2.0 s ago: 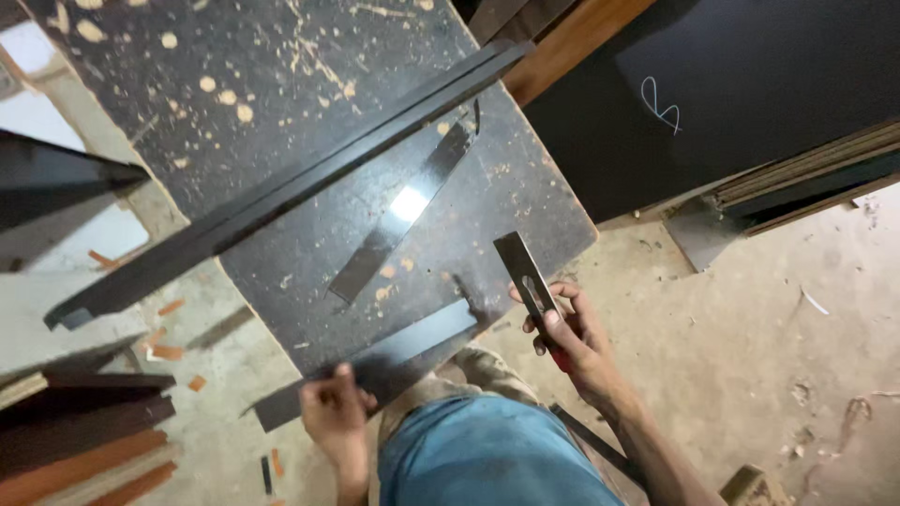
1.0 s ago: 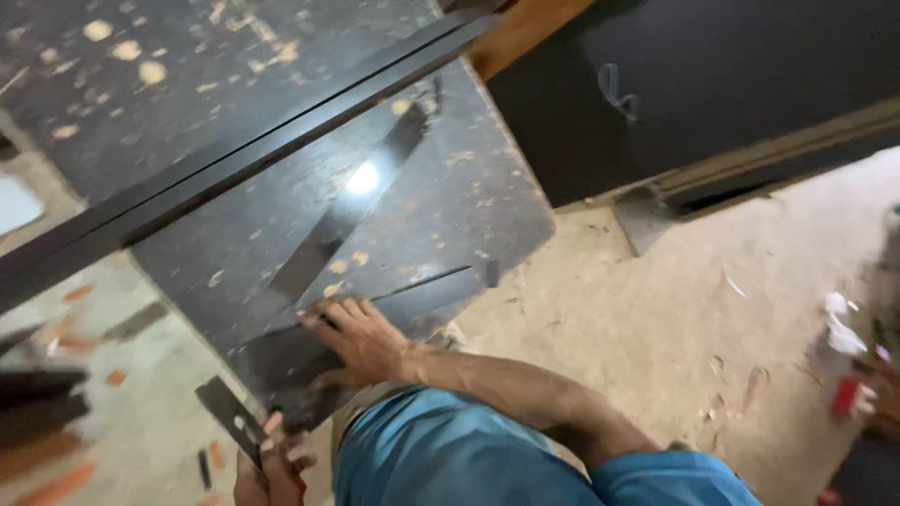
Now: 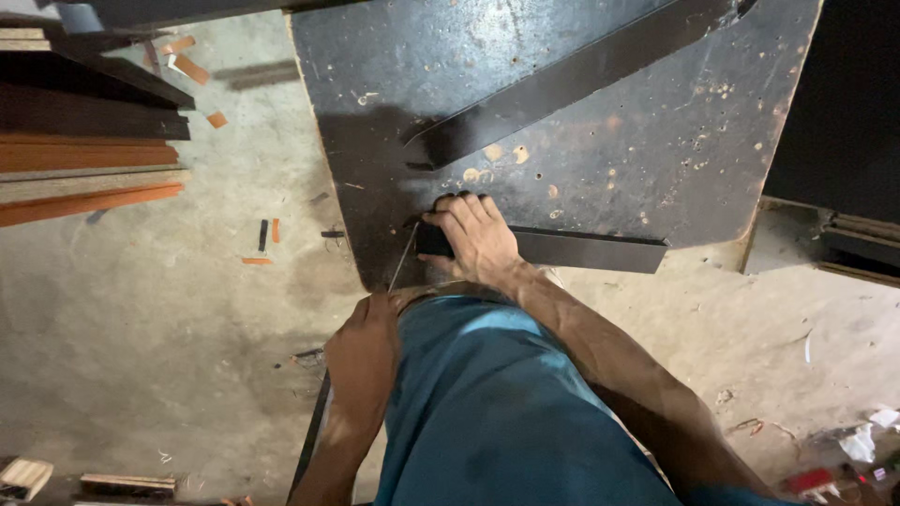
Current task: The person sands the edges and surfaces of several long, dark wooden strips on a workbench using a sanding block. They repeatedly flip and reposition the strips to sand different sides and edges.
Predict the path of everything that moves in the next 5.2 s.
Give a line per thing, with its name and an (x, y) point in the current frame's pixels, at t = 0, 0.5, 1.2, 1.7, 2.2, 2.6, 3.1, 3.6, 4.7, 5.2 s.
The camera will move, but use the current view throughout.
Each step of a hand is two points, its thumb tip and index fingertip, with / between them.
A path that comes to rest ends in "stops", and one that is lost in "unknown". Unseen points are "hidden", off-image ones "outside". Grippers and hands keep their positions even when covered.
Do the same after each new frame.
flat metal blade with red end: (395, 278) (409, 238) (613, 266) (653, 406) (612, 293) (643, 259) (745, 168) outside (618, 237) (673, 365)
short dark wooden strip: (541, 249) (549, 233) (557, 252) (614, 196) (659, 185) (657, 159) (613, 165) (644, 175) (653, 159) (641, 146)
left hand: (390, 303)/(380, 297) (403, 256)/(399, 266) (539, 300)/(557, 238) (587, 210)/(625, 225) (587, 258)/(593, 211) (578, 264)/(567, 211) (553, 269)/(543, 213) (573, 270)/(588, 222) (549, 254)/(564, 214) (580, 223)/(588, 188)
right hand: (430, 259)/(429, 212) (427, 244)/(432, 202) (629, 257)/(623, 219) (690, 373)/(721, 373) (599, 278)/(642, 272) (629, 199)/(661, 204) (780, 79)/(829, 77) (838, 90)/(830, 100) (570, 268)/(574, 274) (671, 363)/(678, 359)

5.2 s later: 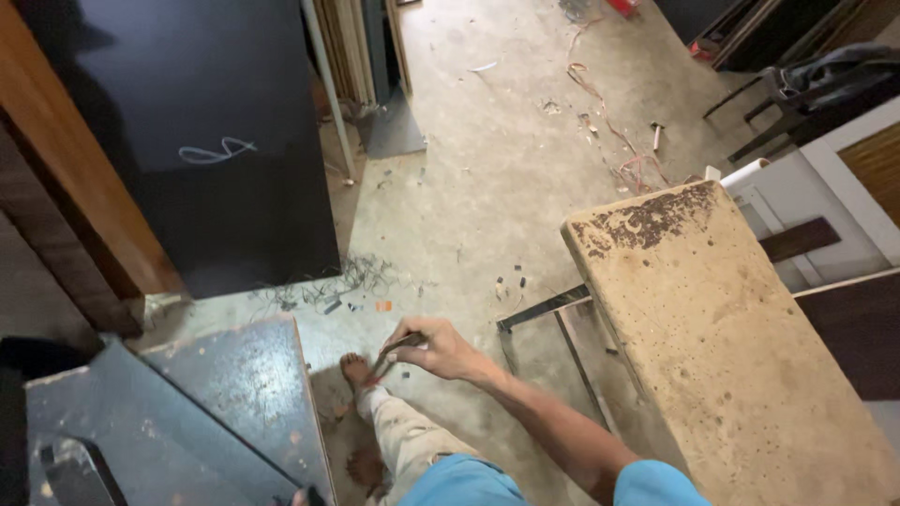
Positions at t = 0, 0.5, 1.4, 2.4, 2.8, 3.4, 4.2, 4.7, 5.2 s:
flat metal blade with red end: (391, 354) (395, 399) (277, 396) (331, 423) (216, 330) (139, 219) (289, 381) (307, 393) (311, 399)
short dark wooden strip: (204, 436) (210, 425) (221, 403) (223, 403) (236, 402) (235, 413) (220, 406) (239, 394) (242, 397)
right hand: (386, 359)/(385, 350) (355, 415)/(345, 372) (257, 397)/(256, 347) (262, 449)/(266, 409) (154, 369)/(167, 333) (129, 273)/(141, 272) (294, 431)/(305, 419) (314, 445)/(331, 431) (329, 424)/(350, 412)

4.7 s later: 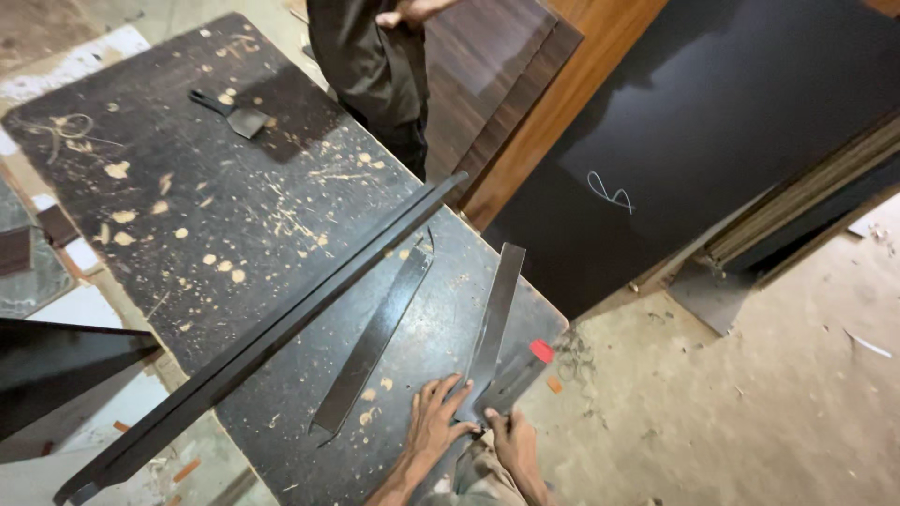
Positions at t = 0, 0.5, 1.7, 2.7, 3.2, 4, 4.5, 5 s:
flat metal blade with red end: (513, 379) (511, 385) (503, 406) (548, 460) (540, 364) (562, 395) (620, 470) (562, 473)
short dark wooden strip: (494, 330) (496, 334) (504, 333) (513, 343) (513, 334) (504, 324) stops
left hand: (475, 432)/(468, 383) (481, 434)/(474, 382) (478, 440)/(487, 423) (478, 446)/(483, 408) (491, 441)/(486, 403) (491, 435)/(503, 408) (492, 431)/(500, 425) (487, 420)/(490, 413)
right hand: (481, 411)/(493, 417) (503, 414)/(515, 425) (480, 411)/(500, 396) (539, 421)/(549, 412) (520, 407)/(525, 413) (577, 436)/(577, 424) (662, 435)/(653, 429) (563, 429)/(560, 415)

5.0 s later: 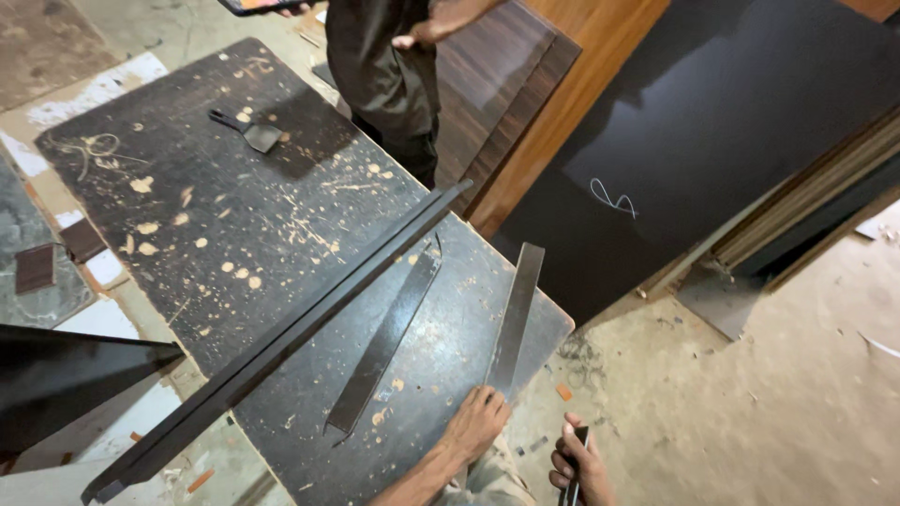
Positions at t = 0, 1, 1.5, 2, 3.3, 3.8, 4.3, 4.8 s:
flat metal blade with red end: (574, 471) (502, 416) (523, 418) (495, 418) (469, 393) (464, 412) (517, 346) (478, 425)
short dark wooden strip: (515, 323) (499, 315) (514, 287) (451, 262) (455, 269) (434, 293) (333, 288) (340, 382)
left hand: (499, 420)/(501, 413) (482, 387)/(478, 388) (446, 382)/(454, 384) (460, 395)/(451, 381) (435, 398)/(428, 398) (414, 365)/(409, 341) (342, 327)/(343, 320) (337, 397)/(311, 370)
right hand: (574, 427)/(570, 415) (493, 369)/(493, 376) (512, 356)/(505, 333) (462, 362)/(471, 315) (437, 382)/(455, 338) (432, 415)/(450, 356) (470, 370)/(487, 295) (470, 388)/(468, 354)

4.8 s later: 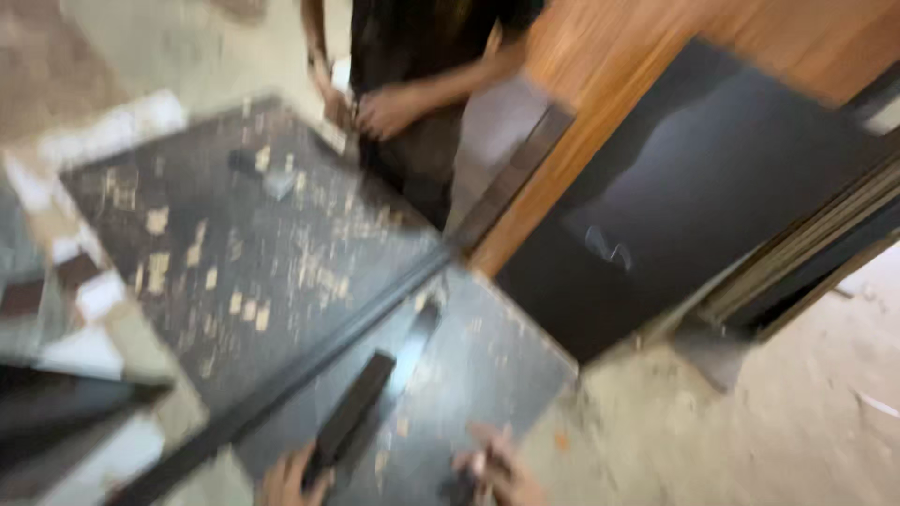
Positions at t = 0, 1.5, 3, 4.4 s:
flat metal blade with red end: (485, 478) outside (481, 429) outside
short dark wooden strip: (342, 429) (317, 430) stops
short dark wooden strip with loose edge band: (397, 379) (377, 451) (360, 457) (420, 414)
left hand: (338, 444)/(313, 415) (450, 454)/(425, 410) (441, 448)/(437, 442) outside/(390, 504)
right hand: (478, 439)/(474, 403) (512, 473)/(503, 452) (494, 429)/(496, 431) (458, 393)/(451, 403)

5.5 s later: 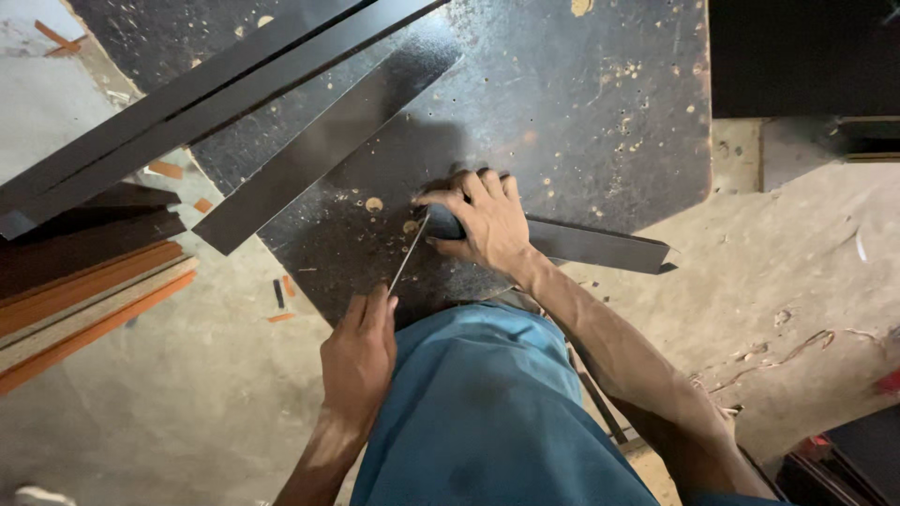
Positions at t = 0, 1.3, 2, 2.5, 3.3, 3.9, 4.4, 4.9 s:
flat metal blade with red end: (401, 270) (409, 251) (553, 196) (675, 380) (575, 337) (562, 297) (665, 310) (575, 310)
short dark wooden strip with loose edge band: (546, 239) (554, 236) (582, 235) (463, 227) (383, 261) (378, 260) (397, 267) (458, 250)
left hand: (391, 304)/(382, 289) (403, 282)/(392, 283) (518, 272)/(520, 211) (427, 245)/(446, 203) (512, 282)/(521, 250) (493, 260)/(487, 255) (482, 267)/(481, 211) unknown
right hand: (442, 249)/(422, 199) (426, 243)/(445, 204) (592, 199)/(563, 158) (660, 351)/(695, 314) (568, 358)/(575, 324) (562, 292)/(562, 296) (693, 317)/(655, 291) (565, 305)/(587, 277)

